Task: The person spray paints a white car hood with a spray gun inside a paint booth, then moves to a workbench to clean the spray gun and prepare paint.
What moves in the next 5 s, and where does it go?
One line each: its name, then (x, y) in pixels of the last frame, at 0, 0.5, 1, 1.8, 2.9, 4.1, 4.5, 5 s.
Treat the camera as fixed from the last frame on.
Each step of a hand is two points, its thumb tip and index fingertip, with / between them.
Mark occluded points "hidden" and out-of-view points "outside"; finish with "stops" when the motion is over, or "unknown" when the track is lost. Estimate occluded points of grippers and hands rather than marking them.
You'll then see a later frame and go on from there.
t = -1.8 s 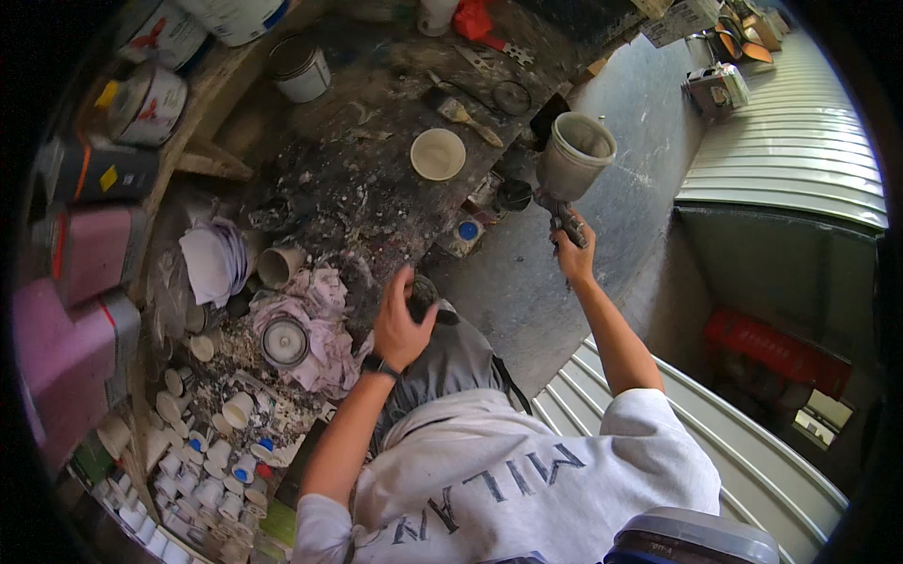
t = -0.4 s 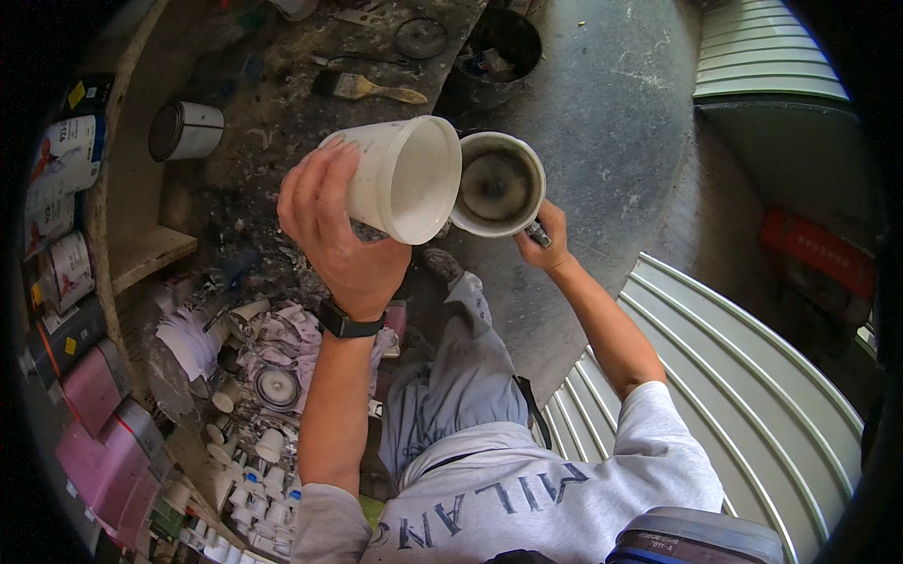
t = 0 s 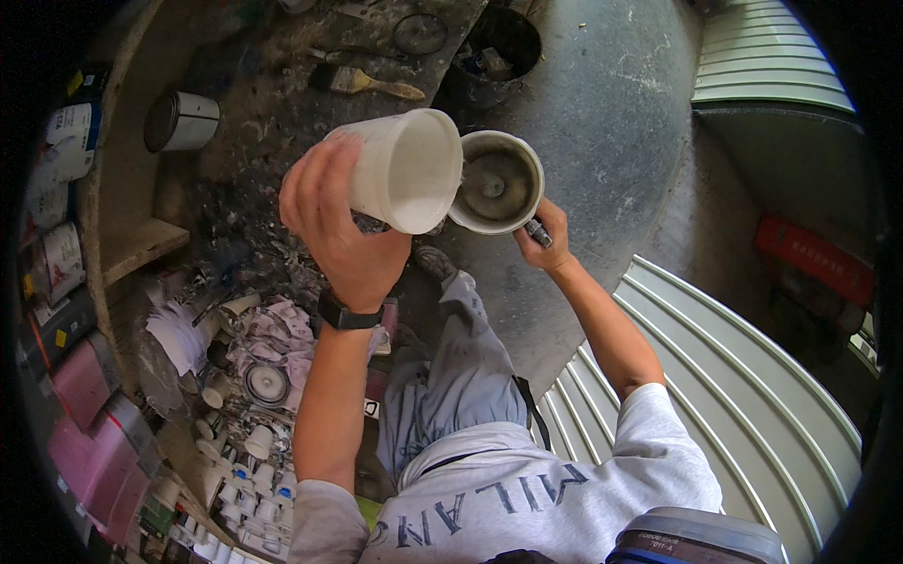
spray gun with gravity cup: (501, 192) (527, 145) (548, 105) (399, 327) (671, 66) (581, 55) (519, 269) (465, 237)
large translucent plastic cup: (398, 171) (319, 158) stops
round spray gun cup lid: (267, 382) (267, 382) (267, 382) (322, 459) (656, 94) (545, 10) (472, 336) (335, 406)
left hand: (411, 188)/(355, 138) (358, 162)/(302, 154) (354, 343)/(319, 334) (349, 454)/(277, 436) (489, 375)/(451, 339) (455, 380)/(429, 359) (502, 358)/(389, 283) (330, 433)/(302, 367)
right hand: (520, 227)/(514, 195) (530, 209)/(530, 179) (551, 181)/(548, 150) (492, 340)/(448, 317) (686, 46)/(670, 27) (630, 109)/(613, 94) (576, 248)/(529, 222) (540, 259)/(507, 216)

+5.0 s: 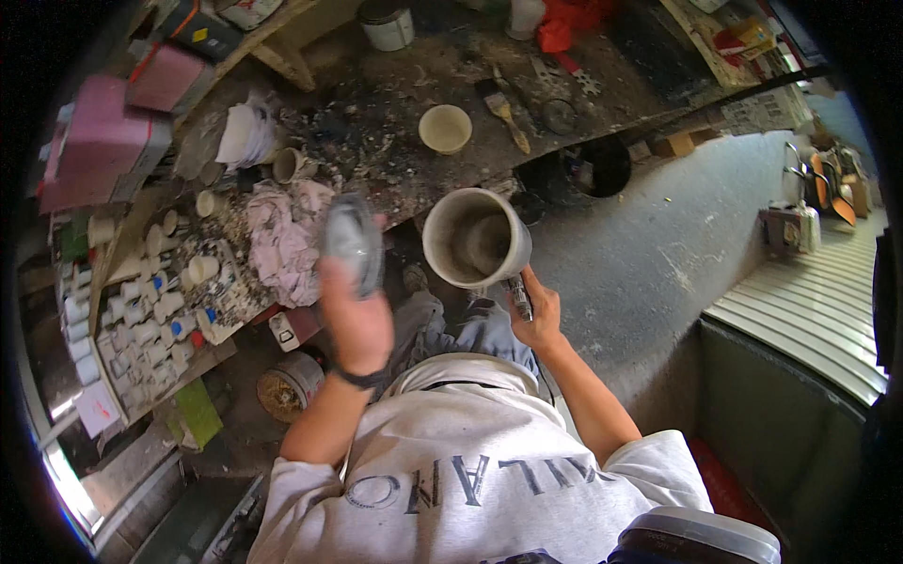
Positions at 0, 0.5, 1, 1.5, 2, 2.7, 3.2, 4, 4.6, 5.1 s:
spray gun with gravity cup: (484, 248) (573, 198) (578, 199) (566, 236) (572, 219) (526, 235) (530, 234) (576, 236) (587, 223) (459, 255)
large translucent plastic cup: (444, 130) (444, 130) (444, 130) (444, 130) (453, 133) (491, 161) (566, 177) (454, 138) stops
round spray gun cup lid: (353, 245) (280, 224) (279, 222) (279, 221) (279, 221) (279, 221) (279, 221) (279, 221) (279, 222) (332, 272)
left hand: (331, 258)/(344, 215) (253, 224)/(263, 223) (285, 250)/(268, 235) (441, 232)/(415, 186) (472, 155)/(443, 122) (472, 198)/(448, 134) (503, 200)/(511, 148) (462, 164)/(428, 131) (297, 238)/(256, 213) (348, 309)/(321, 218)
right hand: (516, 301)/(520, 253) (550, 264)/(560, 239) (563, 263)/(579, 237) (597, 279)/(597, 263) (607, 259)/(610, 242) (534, 276)/(544, 244) (546, 277)/(550, 246) (558, 287)/(569, 262) (568, 277)/(572, 256) (522, 293)/(501, 252)

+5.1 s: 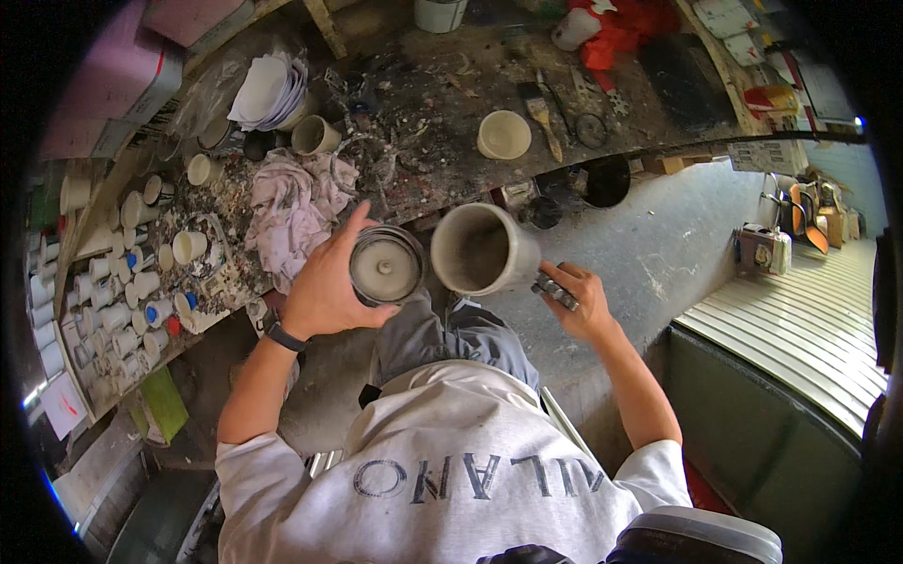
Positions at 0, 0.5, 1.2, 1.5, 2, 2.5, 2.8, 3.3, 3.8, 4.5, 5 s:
spray gun with gravity cup: (494, 255) (517, 245) (621, 225) (697, 303) (672, 264) (673, 254) (653, 261) (616, 238) (614, 315) (631, 237) (569, 276)
round spray gun cup lid: (384, 265) (526, 219) (606, 194) (677, 280) (644, 252) (654, 232) (624, 248) (650, 202) (621, 291) (681, 214) (592, 258)
left hand: (391, 307)/(367, 201) (550, 242)/(536, 167) (523, 248)/(515, 194) (402, 321)/(395, 294) (340, 315)/(333, 295) (351, 333)/(344, 313) (352, 319)/(346, 300) (377, 310)/(373, 288) (373, 327)/(370, 305) (521, 260)/(540, 191) (578, 295)/(589, 191)
right hand: (551, 297)/(540, 257) (552, 304)/(555, 254) (628, 299)/(633, 273) (704, 334)/(713, 314) (690, 289)/(697, 271) (684, 288)/(690, 271) (680, 289)/(685, 266) (586, 308)/(587, 283) (605, 338)/(608, 341) (581, 318)/(583, 286) (549, 321)/(560, 279)

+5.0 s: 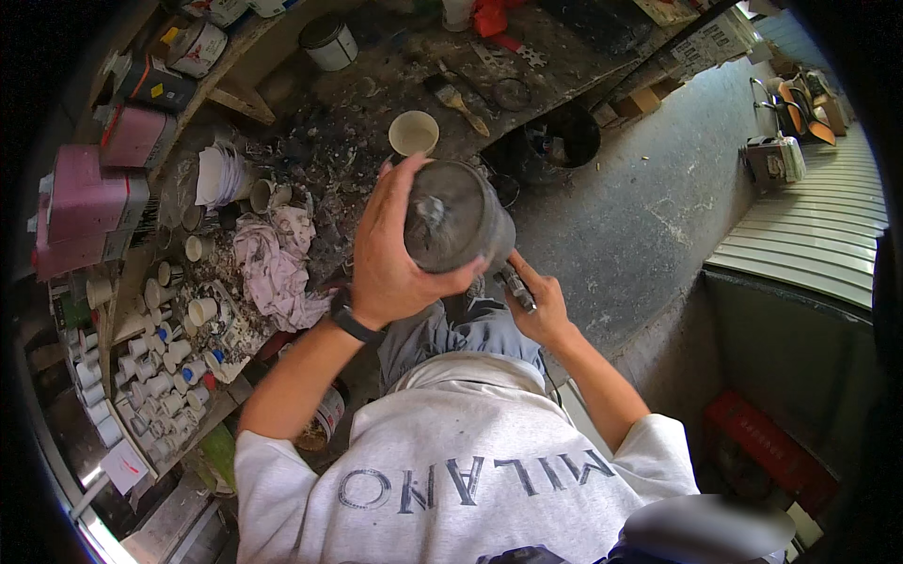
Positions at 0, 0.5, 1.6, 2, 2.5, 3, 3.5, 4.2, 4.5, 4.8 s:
spray gun with gravity cup: (488, 243) (526, 219) (560, 159) (563, 161) (570, 177) (548, 216) (565, 194) (501, 226) (496, 225) (501, 230)
large translucent plastic cup: (413, 134) (413, 134) (413, 134) (413, 134) (413, 134) (413, 134) (413, 134) (420, 147) (438, 160) (459, 155)
round spray gun cup lid: (444, 216) (245, 295) (269, 260) (267, 256) (281, 240) (302, 230) stops
left hand: (470, 258)/(427, 154) (272, 292)/(225, 284) (293, 264)/(260, 247) (293, 261)/(258, 243) (299, 240)/(274, 229) (293, 238)/(303, 237) (425, 235)/(389, 197) (437, 169)/(399, 128) (445, 182)/(423, 132) (466, 183)/(455, 147)
right hand: (511, 295)/(504, 249) (531, 275)/(534, 244) (552, 231)/(565, 201) (551, 234)/(563, 202) (566, 246)/(576, 215) (581, 256)/(577, 238) (608, 240)/(603, 213) (523, 256)/(522, 223) stops

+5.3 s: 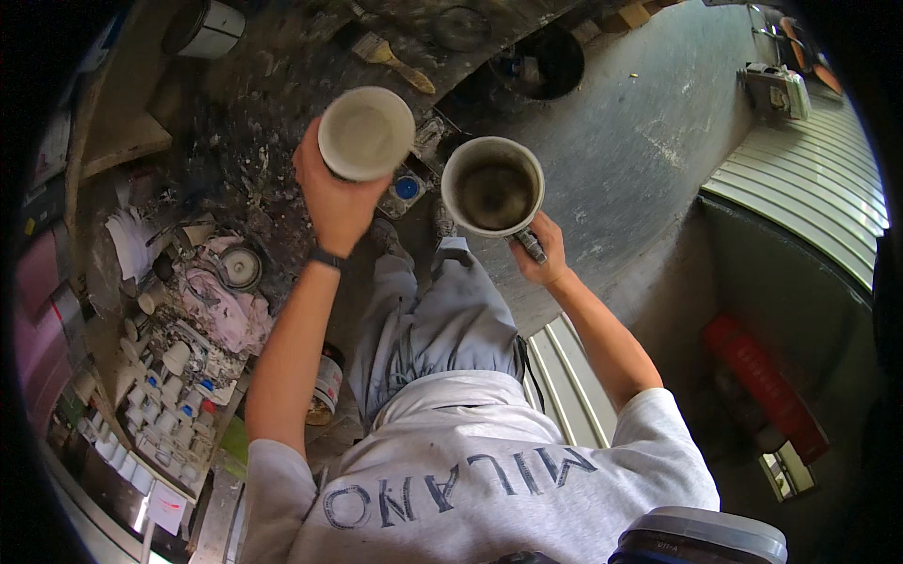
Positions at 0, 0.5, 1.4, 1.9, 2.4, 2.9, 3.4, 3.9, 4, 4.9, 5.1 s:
spray gun with gravity cup: (498, 196) (546, 160) (539, 179) (539, 182) (457, 242) (381, 346) (535, 277) (467, 256) (425, 272) (255, 322) (258, 324)
large translucent plastic cup: (364, 135) (348, 107) stops
round spray gun cup lid: (240, 266) (240, 266) (240, 266) (253, 254) (294, 298) (341, 312) (280, 283) (238, 262) (239, 263) (234, 294) (234, 294)
left hand: (389, 162)/(328, 118) (369, 174)/(315, 142) (253, 335)/(222, 323) (264, 258)/(232, 231) (320, 306)/(266, 254) (370, 321)/(309, 270) (401, 201)/(394, 171) (275, 251)/(221, 245) (274, 262)/(221, 259) (249, 316)/(253, 292) (253, 309)/(250, 292)
right hand: (515, 243)/(511, 211) (538, 233)/(540, 205) (566, 239)/(571, 227) (566, 240)/(582, 243) (554, 343)/(532, 282) (512, 468)/(424, 427) (601, 375)/(595, 325) (518, 327)/(507, 294) (490, 333)/(468, 304) (304, 361)/(262, 326) (294, 360)/(267, 322)

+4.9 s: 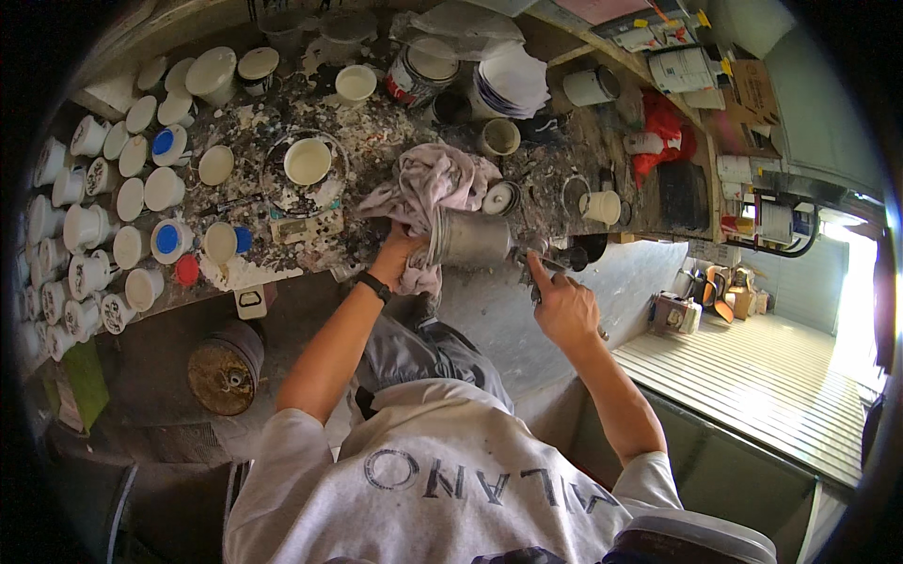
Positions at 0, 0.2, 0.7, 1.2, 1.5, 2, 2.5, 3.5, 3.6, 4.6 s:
spray gun with gravity cup: (487, 243) (478, 246) (483, 265) (551, 271) (543, 228) (482, 287) (455, 281) (587, 200) (575, 197) (581, 224)
pink stained rag: (430, 188) (431, 182) (437, 188) (418, 192) (432, 210) (437, 187) (428, 180) (424, 162) (426, 162) (432, 181)
small white paint cup: (308, 161) (308, 161) (308, 161) (308, 161) (308, 161) (308, 161) (308, 161) (308, 161) (308, 161) (310, 86)
left hand: (425, 230)/(423, 216) (430, 228)/(430, 214) (423, 239)/(416, 235) (410, 218)/(423, 220) (397, 214)/(421, 212) (433, 252)/(435, 224) (422, 217)/(425, 210) (451, 173)/(431, 189) (449, 176)/(425, 184) (320, 104)/(286, 63)
right hand: (550, 299)/(531, 253) (546, 293)/(524, 254) (548, 291)/(529, 252) (519, 322)/(527, 302) (499, 294)/(498, 280) (469, 280)/(473, 250) (455, 281)/(458, 250) (558, 248)/(563, 247) (547, 246)/(552, 246) (468, 361)/(494, 344)

